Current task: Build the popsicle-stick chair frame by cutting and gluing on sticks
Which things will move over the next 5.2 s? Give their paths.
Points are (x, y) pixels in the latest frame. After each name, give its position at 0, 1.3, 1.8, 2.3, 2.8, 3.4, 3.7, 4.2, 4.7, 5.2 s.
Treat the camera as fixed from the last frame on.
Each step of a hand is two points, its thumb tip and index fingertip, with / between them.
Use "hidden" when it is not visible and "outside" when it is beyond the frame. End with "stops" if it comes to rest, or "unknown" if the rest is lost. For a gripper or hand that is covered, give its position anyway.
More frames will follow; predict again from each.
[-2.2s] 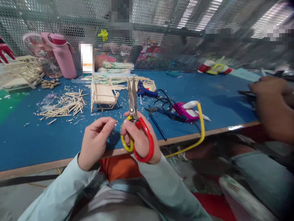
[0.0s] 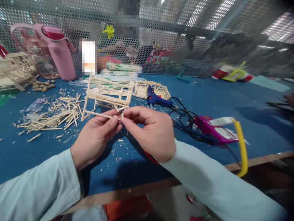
wooden stick chair frame: (108, 98) (109, 100) (108, 101) (109, 101) (109, 101) (110, 101) (109, 101) (109, 102) (104, 98) (106, 107)
short wooden stick piece: (122, 115) (122, 112) (122, 112) (122, 112) (122, 111) (123, 112) (122, 112) (122, 112) (118, 108) (120, 118)
left hand: (124, 116)/(122, 111) (121, 115)/(124, 116) (126, 117)/(125, 118) (127, 119)/(124, 118) (125, 117)/(124, 118) (128, 119)/(126, 120) (128, 119)/(127, 120) (127, 120)/(127, 119) (124, 116)/(123, 119) (126, 124)/(122, 126)
right hand: (123, 117)/(120, 116) (123, 118)/(122, 122) (121, 120)/(132, 104) (121, 117)/(129, 101) (121, 115)/(128, 99) (119, 116)/(127, 100) (120, 116)/(127, 100) (119, 116)/(128, 99) (117, 109)/(124, 99) (123, 105)/(128, 111)

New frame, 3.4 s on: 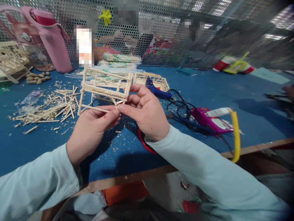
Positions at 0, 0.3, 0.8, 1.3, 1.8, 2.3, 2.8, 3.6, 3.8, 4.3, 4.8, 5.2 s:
wooden stick chair frame: (106, 90) (105, 90) (104, 91) (100, 86) (101, 95) (104, 91) (104, 91) (104, 93) (104, 92) stops
short wooden stick piece: (119, 103) (119, 102) (119, 102) (115, 98) (117, 108) (116, 104) (116, 104) (118, 107) (118, 107) (119, 106) stops
left hand: (125, 108)/(123, 110) (124, 109)/(124, 111) (123, 110)/(124, 110) (121, 105)/(120, 109) (122, 114)/(119, 116) (115, 111)/(115, 111) (116, 112)/(119, 112) (125, 115)/(120, 118) (126, 116)/(120, 120) (118, 115)/(118, 117) (122, 113)/(119, 117) (121, 114)/(120, 115)
right hand: (116, 106)/(124, 90) (116, 106)/(124, 90) (116, 106)/(125, 89) (113, 98)/(121, 89) (119, 93)/(125, 101) (120, 92)/(125, 97) (112, 112)/(114, 113) stops

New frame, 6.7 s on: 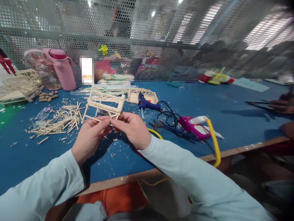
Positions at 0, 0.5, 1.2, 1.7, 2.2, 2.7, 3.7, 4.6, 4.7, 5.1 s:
right hand: (106, 123)/(112, 122) (110, 120)/(113, 122) (113, 118)/(114, 124) (112, 123)/(111, 122) (110, 125)/(113, 124) (110, 127)/(112, 125) (107, 127)/(113, 123) (112, 123)/(111, 122) (112, 122)/(111, 122) (134, 96)/(128, 115)

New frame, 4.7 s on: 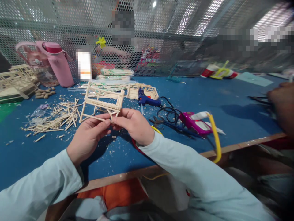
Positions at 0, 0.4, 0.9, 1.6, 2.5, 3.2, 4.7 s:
blue hot glue gun: (147, 99) (147, 99) (144, 98) (172, 79) (152, 106) (157, 103) hidden
left hand: (115, 120)/(113, 115) (114, 119)/(111, 115) (110, 115)/(110, 115) stops
right hand: (110, 118)/(109, 119) (133, 90)/(127, 111) (150, 105)/(146, 99) (174, 82)/(159, 89) (154, 115)/(146, 107) (156, 113)/(149, 103) unknown

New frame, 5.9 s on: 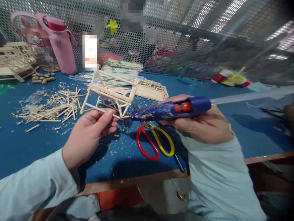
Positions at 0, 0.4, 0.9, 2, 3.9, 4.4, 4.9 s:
wooden stick chair frame: (110, 95) (110, 94) (110, 95) (111, 95) (112, 106) (105, 120) (108, 122)
blue hot glue gun: (172, 110) (173, 110) (194, 93) (154, 98) stops
short wooden stick piece: (123, 106) (123, 106) (123, 106) (124, 106) hidden hidden (116, 96)
left hand: (117, 109)/(116, 113) (118, 110)/(117, 114) (118, 111)/(116, 113) (119, 111)/(116, 112) (61, 96)/(68, 100) (101, 111)/(95, 103) (99, 109)/(91, 100)
right hand: (172, 121)/(162, 109) (174, 121)/(164, 109) (192, 102)/(185, 87) (125, 108)/(130, 118) (129, 99)/(131, 102) (116, 111)/(120, 118) (119, 97)/(119, 93)

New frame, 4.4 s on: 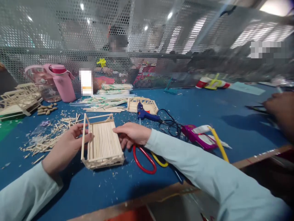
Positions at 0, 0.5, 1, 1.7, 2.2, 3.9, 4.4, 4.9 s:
wooden stick chair frame: (103, 142) (106, 143) (106, 143) (106, 143) (103, 142) (104, 122) (101, 127) (104, 123)
right hand: (113, 132)/(116, 138) (114, 119)/(114, 116) (111, 119)/(112, 118) (113, 122)/(112, 117) (148, 88)/(154, 92) (117, 119)/(119, 122) (111, 136)/(109, 132) (116, 132)/(119, 125)

